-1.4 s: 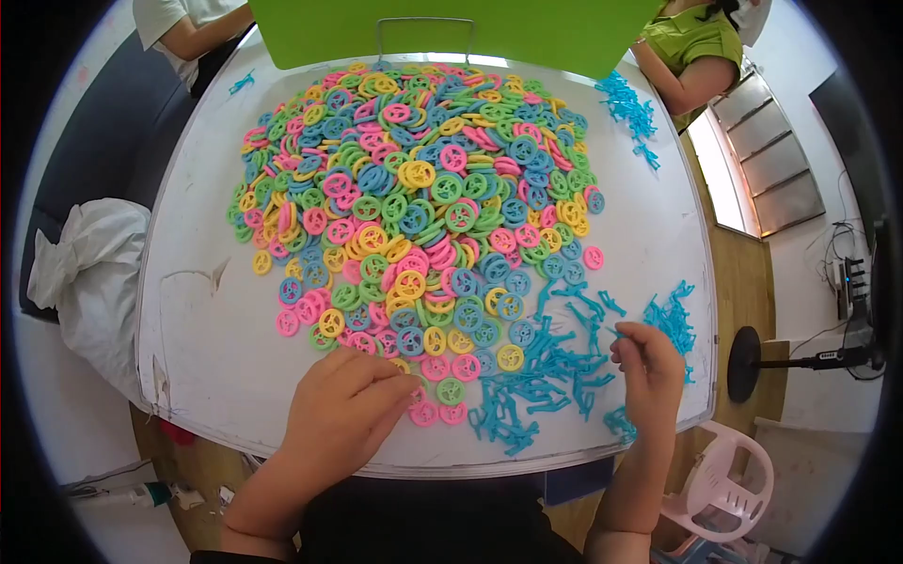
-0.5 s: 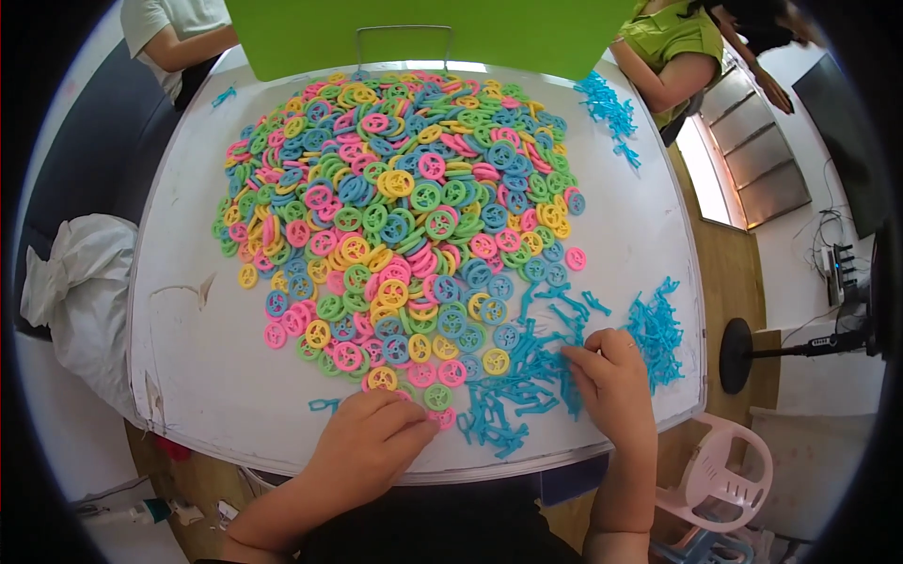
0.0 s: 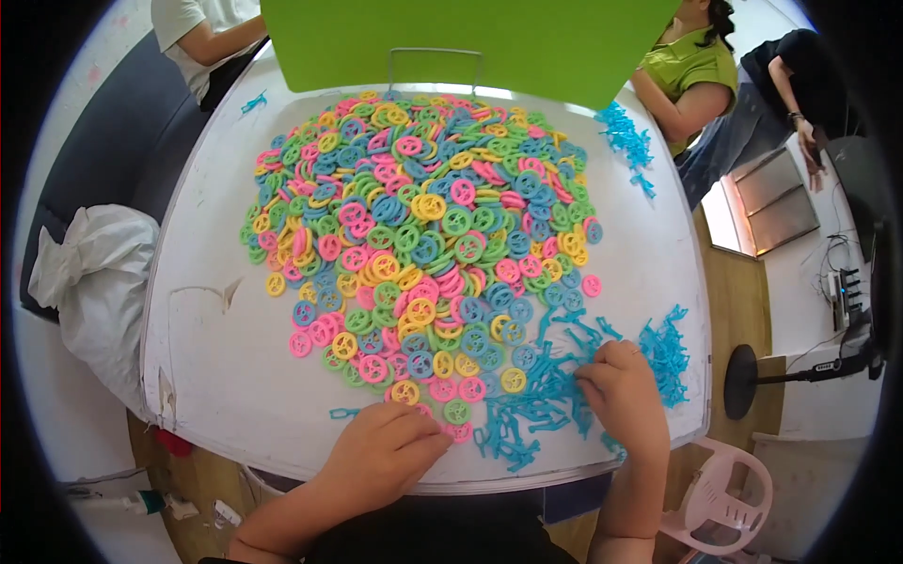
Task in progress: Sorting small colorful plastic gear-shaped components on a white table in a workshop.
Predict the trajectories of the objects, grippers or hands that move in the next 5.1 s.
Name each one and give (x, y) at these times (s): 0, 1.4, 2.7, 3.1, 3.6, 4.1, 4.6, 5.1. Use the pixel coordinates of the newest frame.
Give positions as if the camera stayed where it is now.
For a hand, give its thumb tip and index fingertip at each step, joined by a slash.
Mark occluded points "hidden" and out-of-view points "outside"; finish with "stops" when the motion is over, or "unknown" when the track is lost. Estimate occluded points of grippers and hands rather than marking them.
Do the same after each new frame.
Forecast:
black plastic case: hidden (512, 173) (516, 156) (385, 76) (263, 202) (236, 299) (195, 312) (197, 309)
left hand: (436, 452)/(447, 443) (489, 220)/(482, 113) (405, 298)/(389, 220) (330, 363)/(164, 164) (243, 225)/(230, 177) (227, 304)/(220, 266) (181, 326)/(174, 292) (463, 435)/(474, 405)
right hand: (586, 386)/(585, 377) (591, 396)/(594, 392) (591, 388)/(594, 383) (589, 384)/(591, 381) (594, 384)/(597, 380) (593, 385)/(590, 375) (596, 376)/(598, 370) (530, 422)/(527, 418)

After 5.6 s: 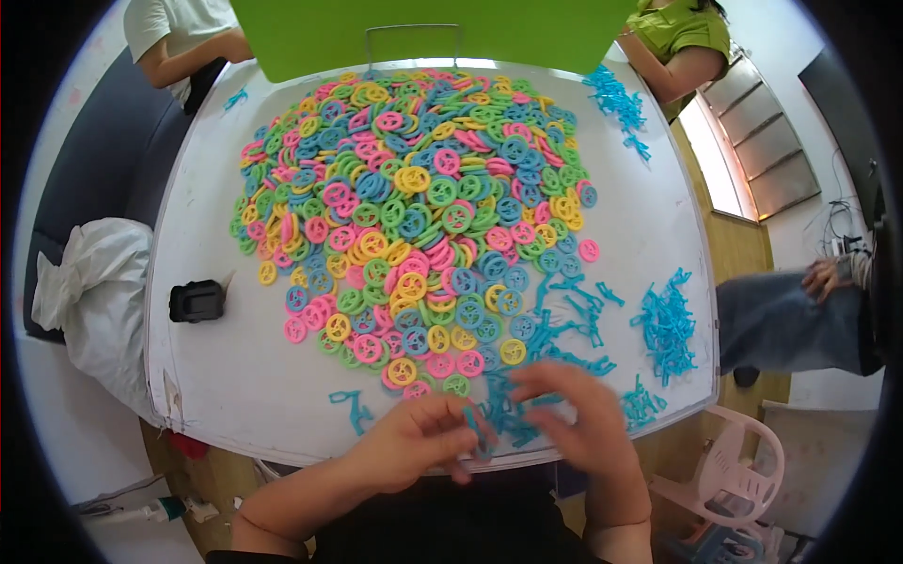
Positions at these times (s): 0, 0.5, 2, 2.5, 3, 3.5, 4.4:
blue plastic fork piece: (476, 427) (489, 403) (425, 405) (438, 404) (491, 412) (494, 422) (496, 443)
left hand: (470, 437)/(481, 422) (483, 412)/(484, 390) (426, 409)/(419, 393) (440, 414)/(436, 393) (487, 422)/(493, 401) (483, 421)/(496, 405) (470, 438)/(495, 435)
right hand: (516, 428)/(502, 401) (514, 420)/(513, 393) (581, 376)/(580, 363) (592, 336)/(595, 330) (531, 426)/(520, 410) (525, 438)/(525, 427) (510, 459)/(515, 450)

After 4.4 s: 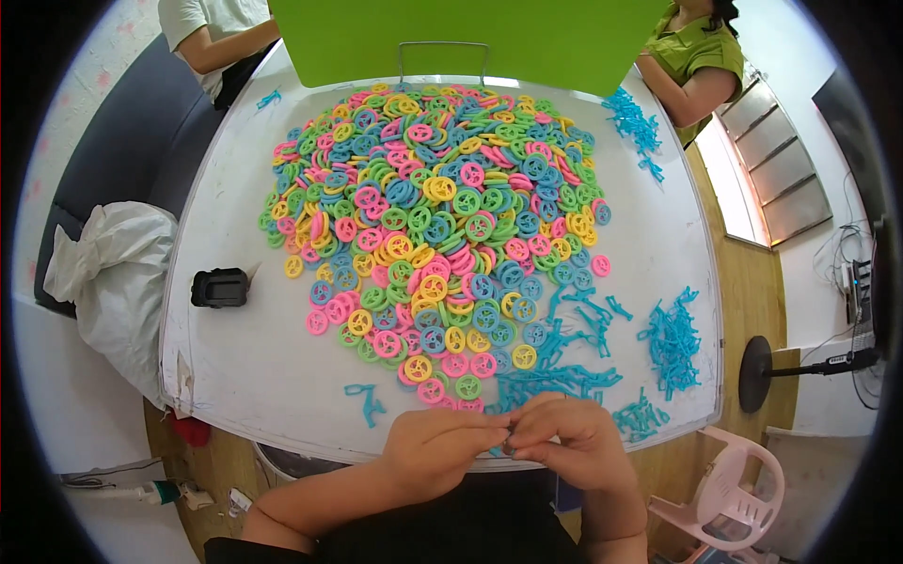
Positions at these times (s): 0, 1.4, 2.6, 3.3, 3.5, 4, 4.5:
blue plastic fork piece: (501, 440) (467, 440) (499, 416) (517, 415) (512, 421) (490, 449) (486, 419)
left hand: (476, 434)/(500, 432) (467, 446)/(474, 431) (488, 427)/(498, 411) (494, 427)/(501, 410) (491, 431)/(494, 413) (475, 455)/(483, 439) (468, 429)/(450, 394)
right hand: (513, 456)/(518, 448) (474, 450)/(495, 432) (577, 427)/(579, 410) (526, 426)/(532, 414) (506, 432)/(518, 422) (504, 458)/(499, 447) (484, 453)/(479, 439)

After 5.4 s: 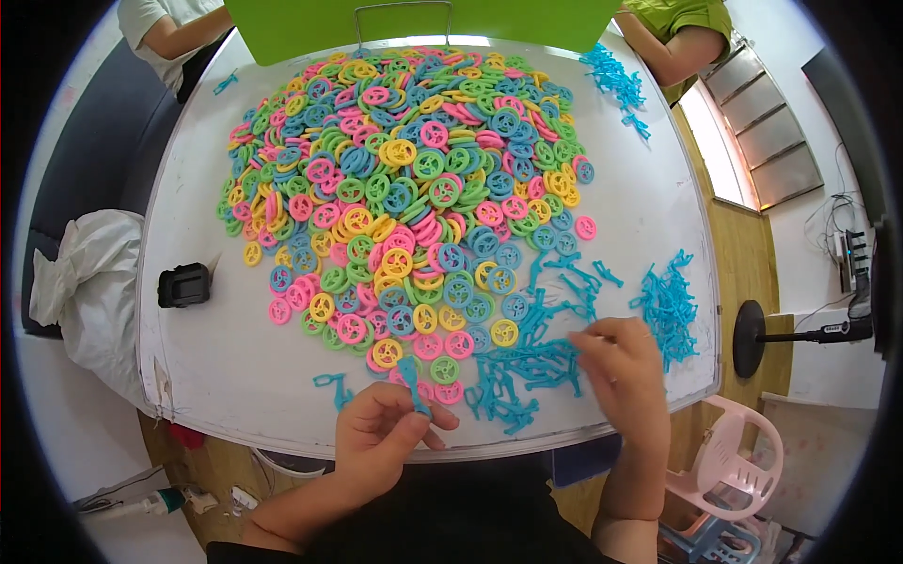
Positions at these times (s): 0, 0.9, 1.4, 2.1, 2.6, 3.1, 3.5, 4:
right hand: (596, 356)/(583, 339) (574, 355)/(548, 335) (605, 315)/(581, 282) (561, 317)/(531, 282) (593, 366)/(568, 342) (579, 371)/(552, 360) (588, 347)/(566, 332) (559, 397)/(530, 385)

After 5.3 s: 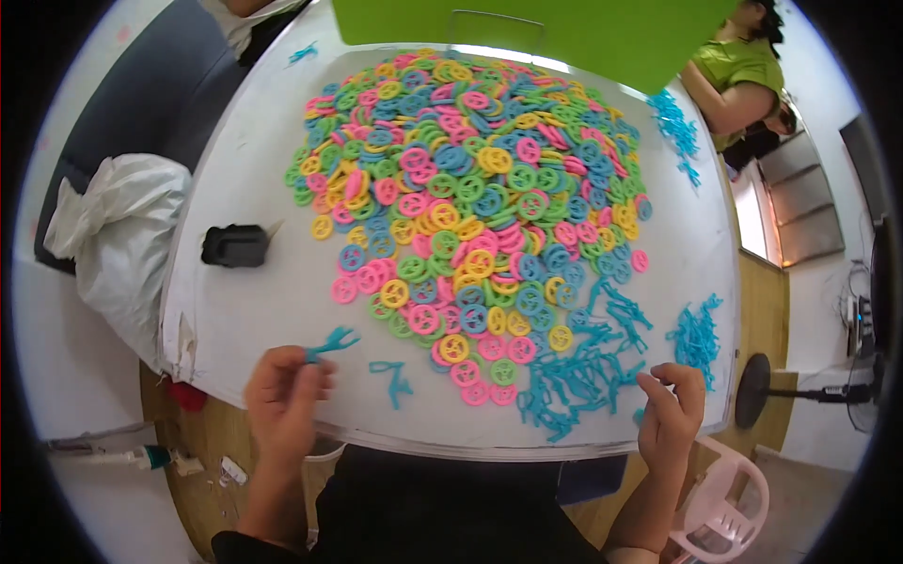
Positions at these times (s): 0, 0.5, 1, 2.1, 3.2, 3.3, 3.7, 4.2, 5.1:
left hand: (313, 368)/(312, 359) (350, 385)/(342, 374) (376, 406)/(381, 391) (476, 424)/(493, 417) (480, 426)/(498, 416) (482, 429)/(498, 420) (476, 428)/(494, 420) (501, 447)/(535, 434) (500, 442)/(525, 432)
right hand: (654, 396)/(645, 378) (666, 367)/(661, 352) (630, 354)/(636, 332) (621, 366)/(622, 352) (566, 399)/(570, 384) (570, 398)/(571, 383) (588, 415)/(583, 406) (663, 407)/(668, 391) (680, 440)/(694, 422)

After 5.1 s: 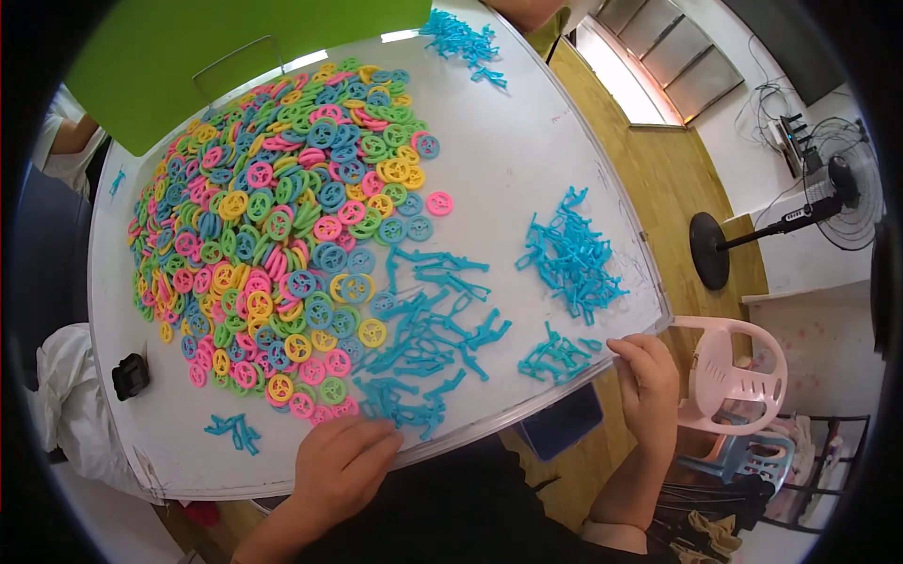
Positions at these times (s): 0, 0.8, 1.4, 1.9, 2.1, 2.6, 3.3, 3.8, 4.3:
left hand: (385, 453)/(396, 437) (394, 459)/(403, 450) (397, 465)/(404, 455) (399, 463)/(404, 456) (399, 462)/(406, 456) (395, 458)/(400, 447) (400, 454)/(410, 434) (375, 456)/(377, 439) (393, 471)/(395, 461)
right hand: (611, 366)/(616, 341) (535, 384)/(538, 347) (553, 370)/(559, 347) (537, 367)/(545, 342) (569, 345)/(580, 321) (610, 270)/(609, 261) (458, 309)/(441, 261) (458, 453)/(463, 304) (423, 389)/(420, 314)

